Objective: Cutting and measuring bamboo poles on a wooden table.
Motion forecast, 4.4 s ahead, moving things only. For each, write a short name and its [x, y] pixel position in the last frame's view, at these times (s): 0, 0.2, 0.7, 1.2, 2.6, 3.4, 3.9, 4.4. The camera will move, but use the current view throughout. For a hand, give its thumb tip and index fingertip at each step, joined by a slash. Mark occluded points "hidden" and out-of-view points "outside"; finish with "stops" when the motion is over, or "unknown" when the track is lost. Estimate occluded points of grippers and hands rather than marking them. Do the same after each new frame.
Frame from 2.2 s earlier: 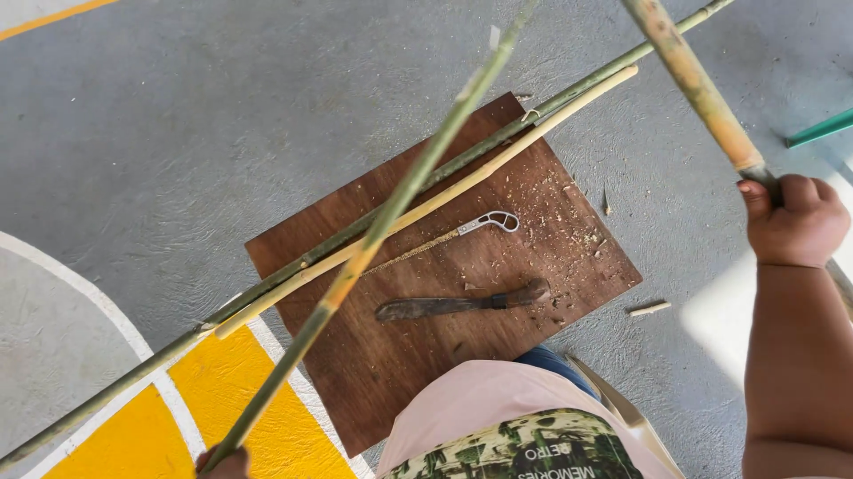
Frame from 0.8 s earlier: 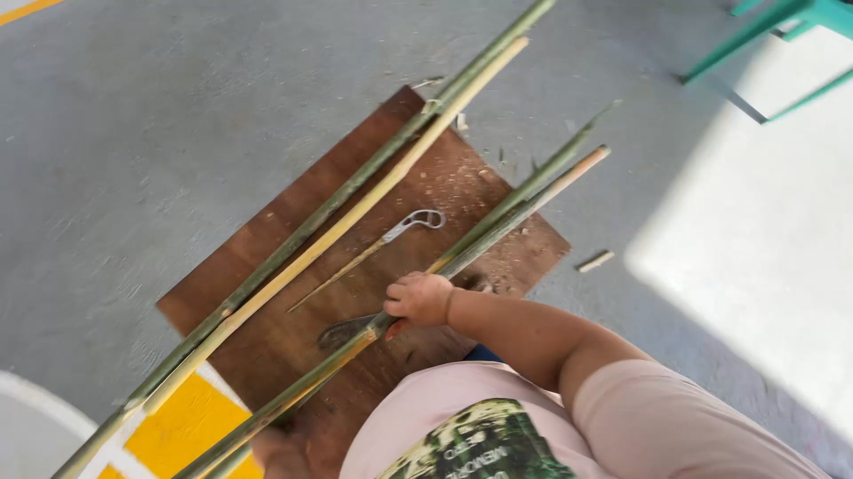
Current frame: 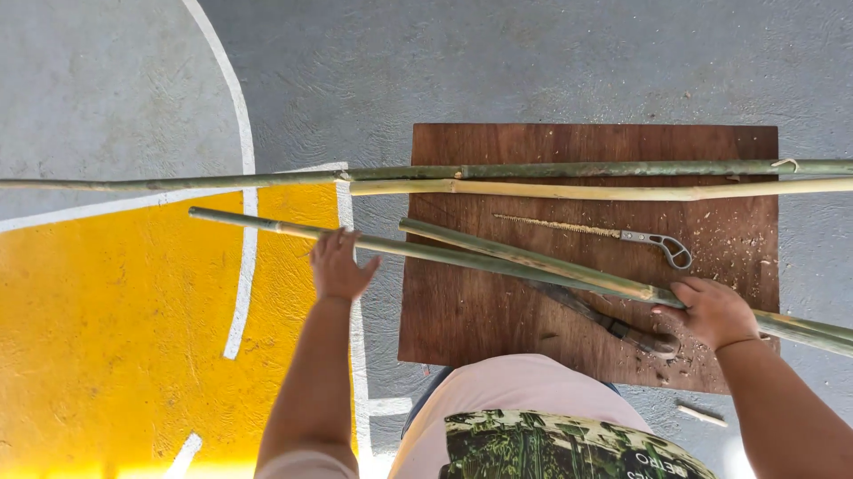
long green bamboo pole with tapered tip: [586, 283] [586, 287] [617, 301] [661, 306] [651, 292] [669, 295] stops
shorter green bamboo pole with orange end: [726, 315] [742, 316] [695, 322] [654, 313] [607, 277] [580, 279] [538, 282] [526, 285]
left hand: [377, 258]/[357, 237] [366, 272]/[347, 237] [442, 303]/[441, 282] [486, 311]/[487, 288] [468, 292]/[459, 258] [450, 300]/[438, 263] [424, 308]/[411, 275] [416, 312]/[405, 276]
right hand: [657, 312]/[678, 294] [684, 317]/[698, 303] [628, 316]/[641, 295] [599, 316]/[601, 290] [566, 299]/[570, 265] [564, 307]/[580, 260] [583, 308]/[607, 264] [576, 313]/[597, 270]

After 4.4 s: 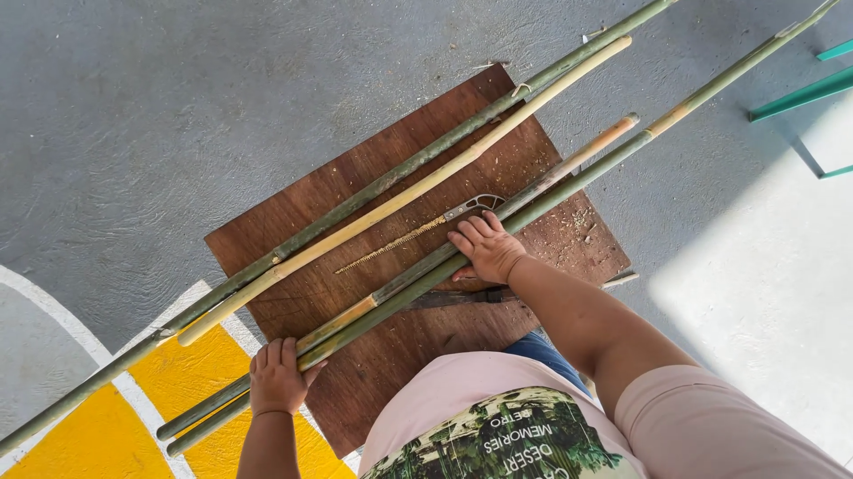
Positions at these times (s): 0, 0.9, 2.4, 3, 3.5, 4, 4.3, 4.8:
long green bamboo pole with tapered tip: [513, 224] [516, 222] [512, 232] [508, 236] [508, 235] [513, 247] [512, 251] [504, 254]
shorter green bamboo pole with orange end: [404, 279] [408, 278] [422, 266] [409, 273] [410, 276] [427, 277] [424, 281] [422, 275]
pale yellow bamboo pole: [416, 190] [419, 202] [685, 248] hidden hidden hidden hidden hidden
right hand: [457, 279]/[453, 233] [415, 219]/[414, 198] [677, 255]/[700, 265] [488, 265]/[488, 211] [476, 267]/[474, 216] [490, 276]/[493, 226] [491, 280]/[492, 231] [477, 317]/[487, 290]

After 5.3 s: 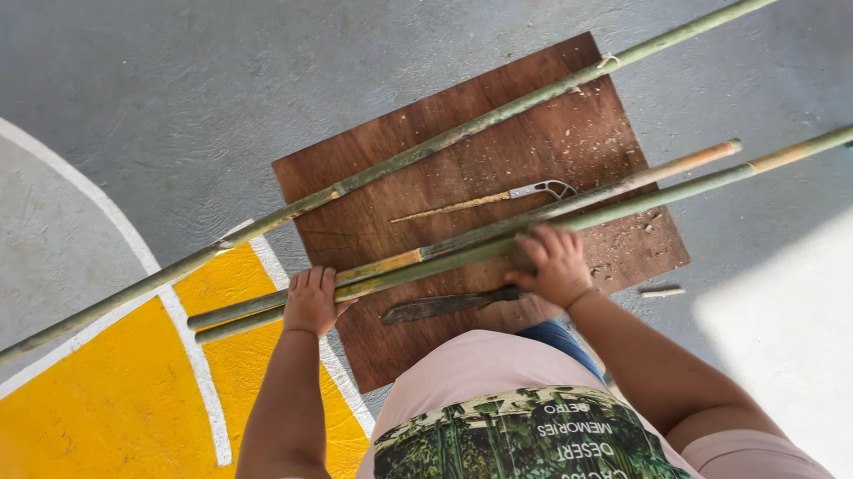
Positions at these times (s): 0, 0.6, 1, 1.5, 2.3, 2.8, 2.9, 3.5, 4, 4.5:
long green bamboo pole with tapered tip: [560, 228] [559, 227] [558, 226] [564, 221] [591, 220] [583, 215] [585, 215] [582, 219] [572, 224] [565, 235]
shorter green bamboo pole with orange end: [467, 239] [457, 242] [457, 240] [461, 236] [486, 233] [484, 227] [484, 228] [483, 232] [479, 234] [457, 255]
small hand saw with grey handle: [496, 197] [499, 170] [508, 168] stops
left hand: [354, 301]/[331, 270] [348, 303]/[325, 271] [345, 303]/[322, 270] [346, 301]/[313, 267] [247, 278]/[208, 289] [225, 293]/[196, 311] [226, 292]/[198, 311] [230, 296]/[205, 318] [227, 287]/[180, 296] [451, 285]/[441, 248]
right hand: [508, 278]/[519, 234] [529, 206]/[547, 161] [542, 249]/[551, 197] [542, 243]/[550, 199] [561, 241]/[573, 195] [559, 234]/[569, 189] [560, 233]/[570, 188] [562, 238]/[575, 190] [558, 240]/[572, 194] [547, 251]/[557, 209]

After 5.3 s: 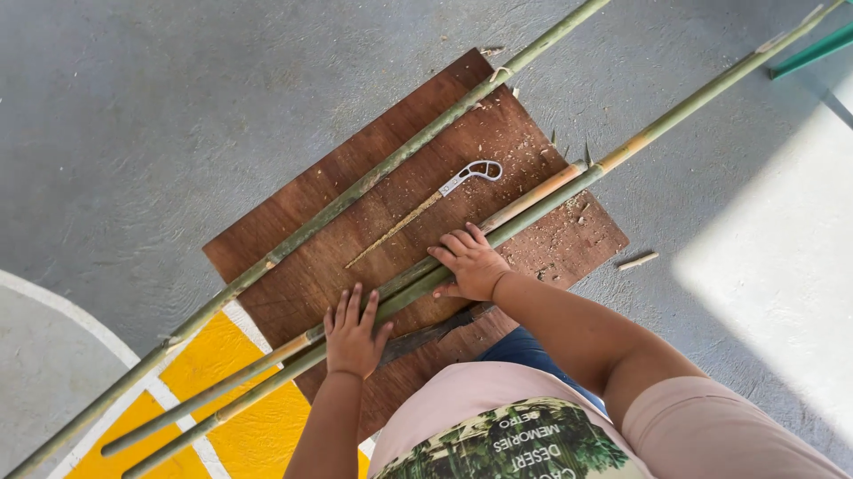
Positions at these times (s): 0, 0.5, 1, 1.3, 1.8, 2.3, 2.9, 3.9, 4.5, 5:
long green bamboo pole with tapered tip: [473, 253] [461, 258] [464, 250] [462, 255] [460, 260] [455, 258] [460, 251] [448, 252] [451, 246] [456, 245]
shorter green bamboo pole with orange end: [356, 310] [349, 304] [345, 266] [341, 259] [337, 248] stops
small hand saw with grey handle: [431, 201] [431, 201] [431, 201] [431, 201] [423, 203] [421, 240] [644, 242] [626, 225] stops
left hand: [390, 323]/[374, 291] [370, 299]/[365, 279] [358, 267]/[355, 250] [358, 256]/[354, 238] [422, 300]/[423, 277] [418, 296]/[423, 272] [414, 290]/[418, 270] [538, 202]/[520, 198] [539, 192]/[526, 180] [541, 193]/[528, 182]
right hand: [438, 299]/[433, 249] [458, 272]/[444, 261] [454, 274]/[445, 258] [454, 280]/[445, 263] [476, 192]/[479, 162] [478, 247]/[480, 235] [662, 302]/[664, 290] [633, 264]/[626, 258] [636, 265]/[636, 274] [636, 263]/[638, 275]

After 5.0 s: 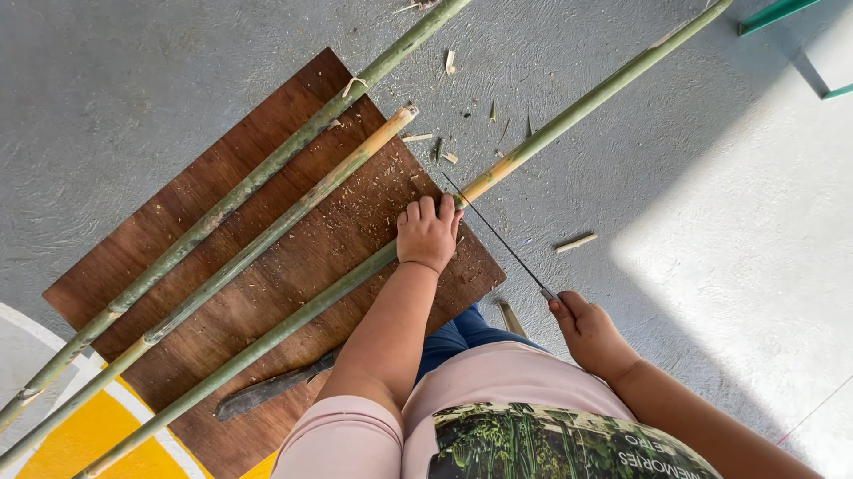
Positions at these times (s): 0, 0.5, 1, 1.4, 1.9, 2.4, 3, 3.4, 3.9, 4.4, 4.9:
small hand saw with grey handle: [530, 275] [535, 272] [539, 279] [528, 266] [526, 265] [526, 264] [519, 254] stops
right hand: [551, 303]/[556, 312] [559, 302]/[564, 307] [564, 308]/[569, 315] [550, 295]/[555, 306] [549, 294]/[554, 307] [549, 294]/[552, 305] [542, 283]/[546, 295] [542, 287]/[547, 297] [538, 283]/[545, 297] [540, 285]/[546, 298] [539, 279]/[543, 290]

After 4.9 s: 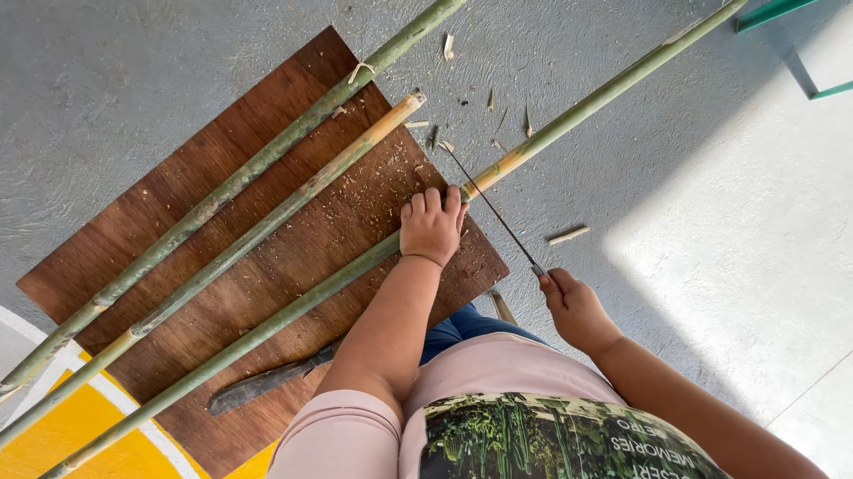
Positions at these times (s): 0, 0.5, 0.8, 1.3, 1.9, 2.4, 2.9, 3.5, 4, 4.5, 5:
small hand saw with grey handle: [524, 251] [515, 244] [521, 251] [512, 242] [520, 251] [519, 247] [510, 234] [497, 226] [500, 225] [500, 222] [509, 230]
right hand: [541, 278]/[545, 288] [532, 274]/[538, 287] [538, 279]/[543, 289] [530, 269]/[535, 281] [535, 278]/[539, 288] [535, 273]/[539, 285] [525, 261]/[530, 271] [514, 252]/[521, 265] [515, 252]/[521, 264] [517, 251]/[524, 266] [527, 257]/[527, 273]

